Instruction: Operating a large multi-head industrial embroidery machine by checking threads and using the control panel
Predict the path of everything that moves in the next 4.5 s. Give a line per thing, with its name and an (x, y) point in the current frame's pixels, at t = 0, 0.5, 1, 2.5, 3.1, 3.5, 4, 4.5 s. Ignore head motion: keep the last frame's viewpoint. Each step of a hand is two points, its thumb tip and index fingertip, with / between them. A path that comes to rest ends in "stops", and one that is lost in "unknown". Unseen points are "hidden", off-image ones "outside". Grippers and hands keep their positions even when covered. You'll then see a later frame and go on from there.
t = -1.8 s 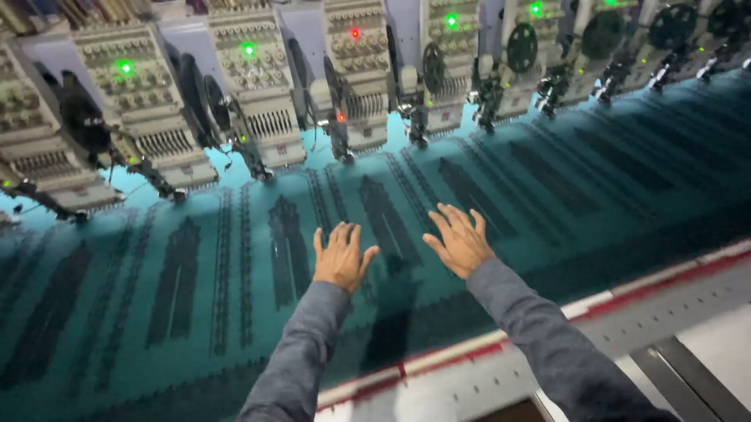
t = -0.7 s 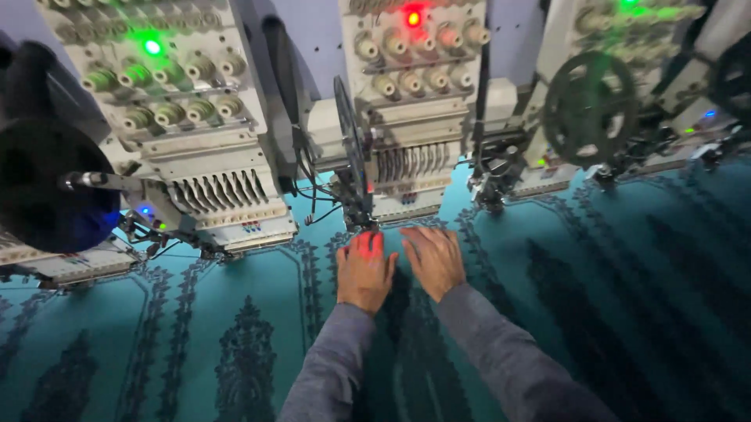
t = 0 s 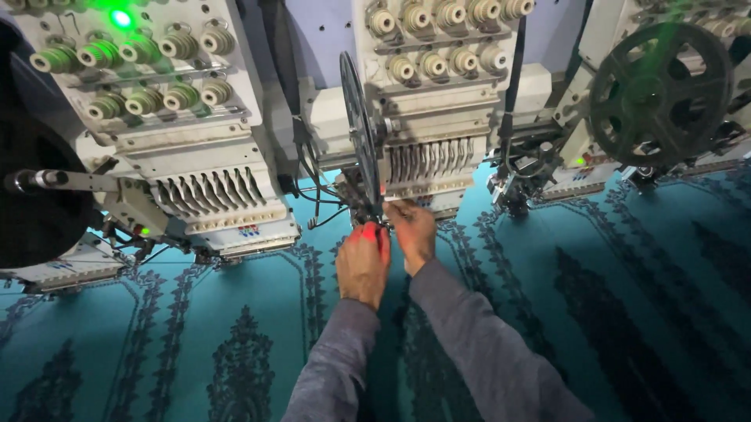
thin dark embroidery thread: (384, 218) (406, 239) (391, 228) (393, 228) (392, 229) (391, 230) (400, 248) (406, 251)
left hand: (386, 233)/(378, 237) (397, 226)/(398, 227) (402, 236)/(399, 234) (391, 233)/(394, 234) (390, 233)/(391, 237) (394, 243)/(393, 249) (426, 293)/(426, 289) (418, 277)/(423, 277)
right hand: (384, 205)/(386, 207) (413, 265)/(425, 250) (392, 246)/(388, 217) (403, 223)/(403, 218) (395, 227)/(397, 224) (401, 224)/(403, 221) (404, 238)/(401, 235) (412, 248)/(403, 244)

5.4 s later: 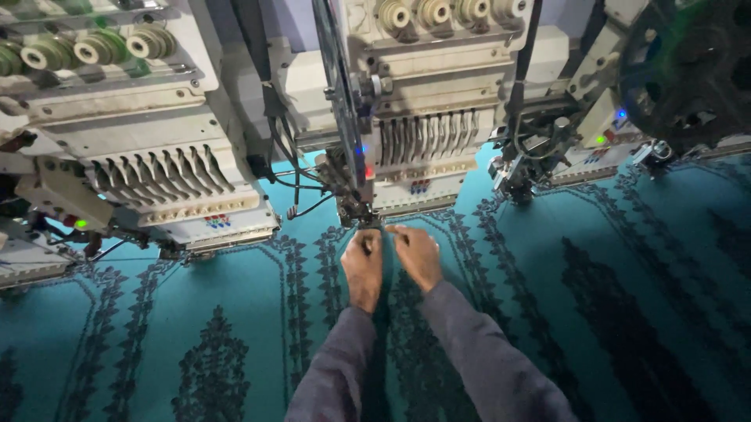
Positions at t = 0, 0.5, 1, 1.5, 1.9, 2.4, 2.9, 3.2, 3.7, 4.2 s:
left hand: (376, 239)/(375, 235) (390, 236)/(386, 233) (383, 227)/(380, 226) (381, 222)/(379, 220) (380, 223)/(380, 222) (378, 244)/(388, 243) (318, 216)/(321, 212) (327, 200)/(321, 195) (324, 191)/(319, 194) (336, 220)/(324, 226)
right hand: (397, 233)/(390, 227) (402, 242)/(395, 241) (395, 241)/(389, 235) (399, 230)/(390, 214) (403, 242)/(388, 236) (387, 228)/(387, 232) (388, 240)/(384, 243) (390, 237)/(385, 236) (390, 240)/(387, 235) (407, 252)/(396, 247)

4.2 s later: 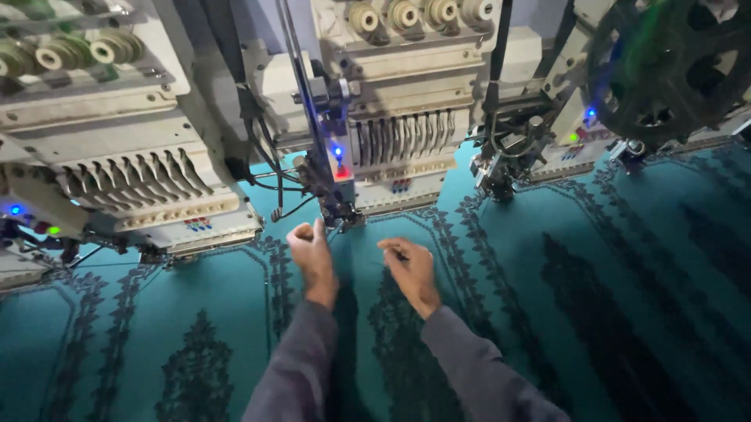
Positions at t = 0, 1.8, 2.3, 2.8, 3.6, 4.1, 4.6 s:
thin dark embroidery thread: (374, 240) hidden hidden (347, 266) (386, 271) stops
left hand: (320, 222)/(309, 227) (75, 385)/(98, 393) unknown

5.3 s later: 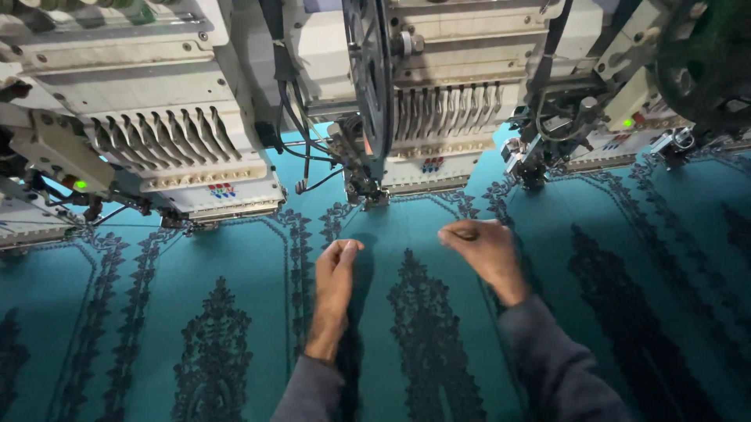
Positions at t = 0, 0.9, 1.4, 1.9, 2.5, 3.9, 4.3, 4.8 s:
thin dark embroidery thread: (432, 232) (407, 222) (401, 218) (389, 201) stops
left hand: (352, 244)/(364, 249) (389, 236)/(379, 233) (397, 251)/(385, 244) (403, 254)/(388, 240) (401, 255)/(388, 243) (402, 253)/(389, 242) (401, 253)/(388, 242) (357, 236)/(359, 232)
right hand: (441, 233)/(442, 233) (410, 223)/(413, 219) (406, 220)/(408, 217) (392, 203)/(394, 201) (393, 204)/(396, 202) (392, 203)/(395, 203) (392, 204)/(396, 202) (391, 196)/(398, 199)

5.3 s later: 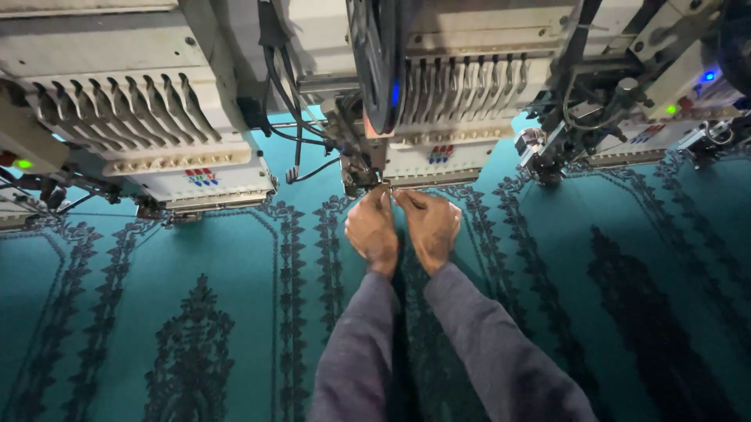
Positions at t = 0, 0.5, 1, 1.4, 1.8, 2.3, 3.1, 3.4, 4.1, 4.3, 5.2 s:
thin dark embroidery thread: (391, 190) (389, 188) (388, 190) (387, 196) (386, 197) (387, 199) (386, 202) (385, 202) (377, 204) stops
left hand: (382, 195)/(385, 189) (387, 193)/(388, 187) (385, 197)/(385, 189) (382, 200)/(383, 193) (383, 198)/(383, 193) (382, 201)/(381, 195) (380, 201)/(378, 198) (380, 201)/(378, 198) (364, 206)/(364, 202) (358, 205)/(358, 202) (363, 222)/(369, 223)
right hand: (392, 190)/(399, 187) (391, 192)/(396, 190) (395, 192)/(397, 188) (391, 203)/(392, 195) (389, 207)/(391, 200) (390, 204)/(391, 197) (388, 213)/(389, 203) (389, 214)/(388, 203) (387, 211)/(383, 200) (388, 209)/(386, 199) (406, 213)/(385, 207)

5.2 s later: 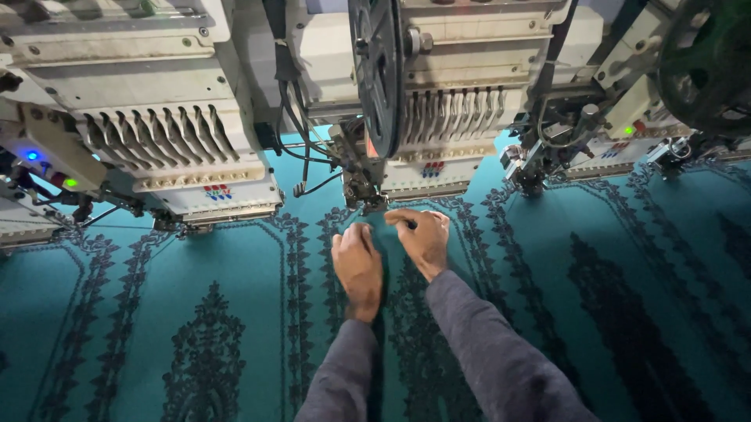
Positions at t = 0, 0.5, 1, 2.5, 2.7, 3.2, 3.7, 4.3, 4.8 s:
thin dark embroidery thread: (377, 218) (371, 218) (369, 222) (394, 218) (395, 216) (399, 214) (389, 225) hidden hidden
left hand: (363, 230)/(368, 232) (326, 228)/(337, 230) (345, 227)/(356, 231) (391, 232)/(401, 241) (392, 231)/(403, 239) (395, 236)/(407, 243) (396, 239)/(402, 247) (410, 325)/(412, 323) (463, 411)/outside
right hand: (402, 222)/(383, 217) (404, 219)/(386, 222) (406, 217)/(389, 221) (416, 205)/(410, 204) (413, 202)/(402, 196) (410, 206)/(400, 190) (420, 237)/(418, 225) (409, 333)/(410, 293) (470, 396)/(435, 374)

